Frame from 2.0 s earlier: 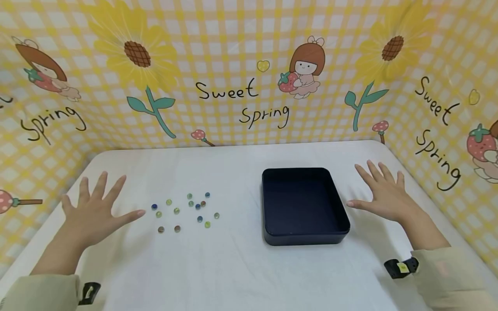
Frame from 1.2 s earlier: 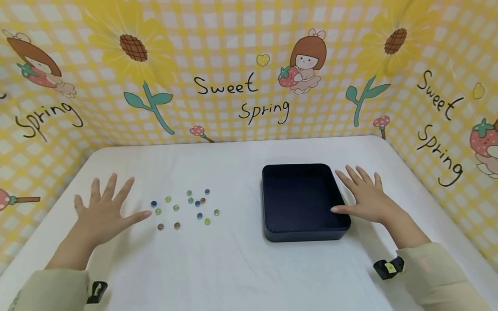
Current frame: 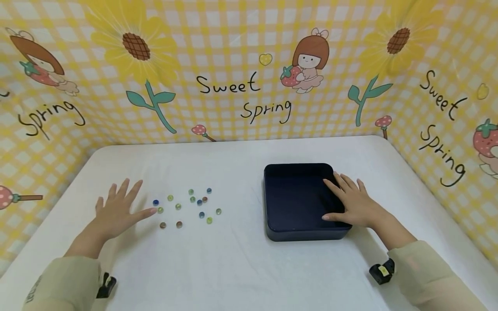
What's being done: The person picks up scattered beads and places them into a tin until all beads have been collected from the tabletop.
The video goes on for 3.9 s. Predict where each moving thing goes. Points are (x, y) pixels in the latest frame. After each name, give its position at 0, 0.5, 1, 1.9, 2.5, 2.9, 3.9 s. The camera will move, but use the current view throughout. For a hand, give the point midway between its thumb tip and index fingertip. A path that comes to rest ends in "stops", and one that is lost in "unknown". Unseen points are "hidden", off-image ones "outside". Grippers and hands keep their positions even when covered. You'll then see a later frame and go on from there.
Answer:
left hand: (141, 193) (142, 192) (144, 193) (145, 193) (148, 198) stops

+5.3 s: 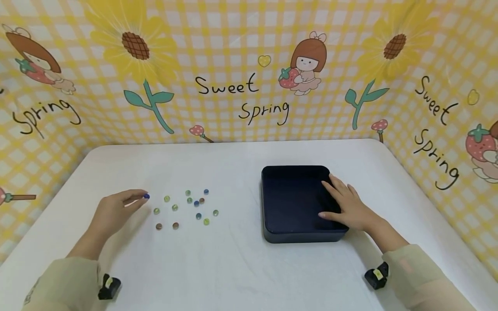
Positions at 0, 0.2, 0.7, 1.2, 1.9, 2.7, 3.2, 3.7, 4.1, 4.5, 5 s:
dark blue glass bead: (146, 196) (150, 195) (168, 191) (188, 191) (221, 186) (253, 188) (272, 188) (284, 190) (289, 190) (295, 189) (299, 195)
left hand: (141, 196) (145, 195) (159, 192) (181, 191) (213, 187) (247, 187) (265, 189) (276, 190) (282, 191) (288, 189) (292, 195)

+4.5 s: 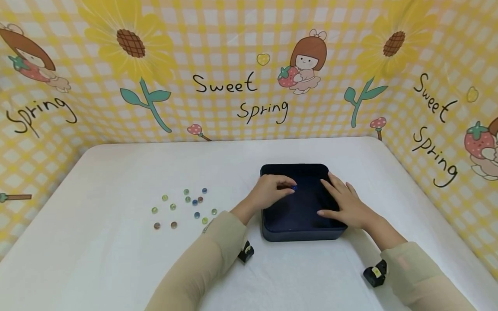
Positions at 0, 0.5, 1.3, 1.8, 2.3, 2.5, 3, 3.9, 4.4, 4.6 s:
dark blue glass bead: (294, 187) (298, 194) (294, 204) stops
left hand: (287, 187) (291, 194) (286, 205) (286, 205) (288, 202) (290, 197) (287, 189) (270, 202) (244, 200) (236, 200)

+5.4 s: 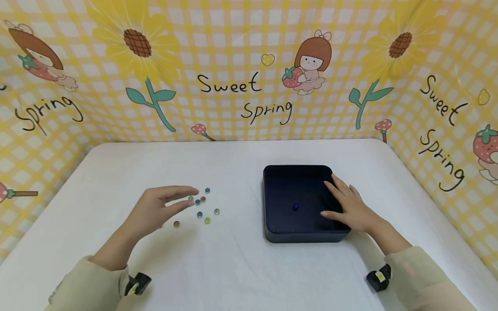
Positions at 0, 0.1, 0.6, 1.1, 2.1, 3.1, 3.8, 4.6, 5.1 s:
reddish-brown glass bead: (160, 224) (160, 224) (160, 224) (160, 224) (160, 224) (161, 225) (158, 226) (164, 224) (177, 220)
left hand: (189, 197) (183, 196) (156, 195) (150, 206) (155, 219) (156, 223) (154, 224) (159, 223) (171, 217)

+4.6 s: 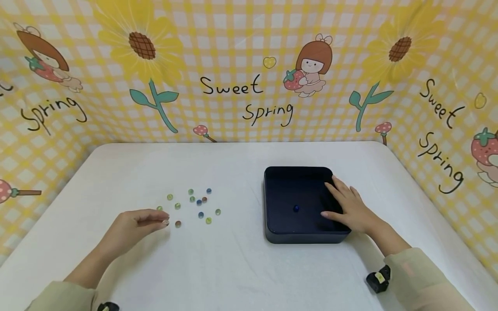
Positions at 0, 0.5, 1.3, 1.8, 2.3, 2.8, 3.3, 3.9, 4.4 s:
reddish-brown glass bead: (166, 222) (178, 218) (207, 214) (228, 209) (249, 203) (264, 200) (279, 199) (291, 196) (296, 192)
left hand: (161, 221) (173, 216) (200, 212) (222, 208) (242, 202) (256, 199) (272, 198) (284, 195) (288, 191)

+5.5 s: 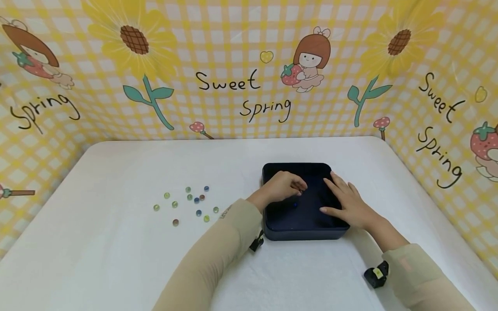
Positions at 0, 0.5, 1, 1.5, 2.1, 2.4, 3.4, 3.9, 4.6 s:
left hand: (294, 191) (292, 195) (291, 197) (290, 197) (281, 185) (272, 184) (236, 200) (216, 206) (184, 209)

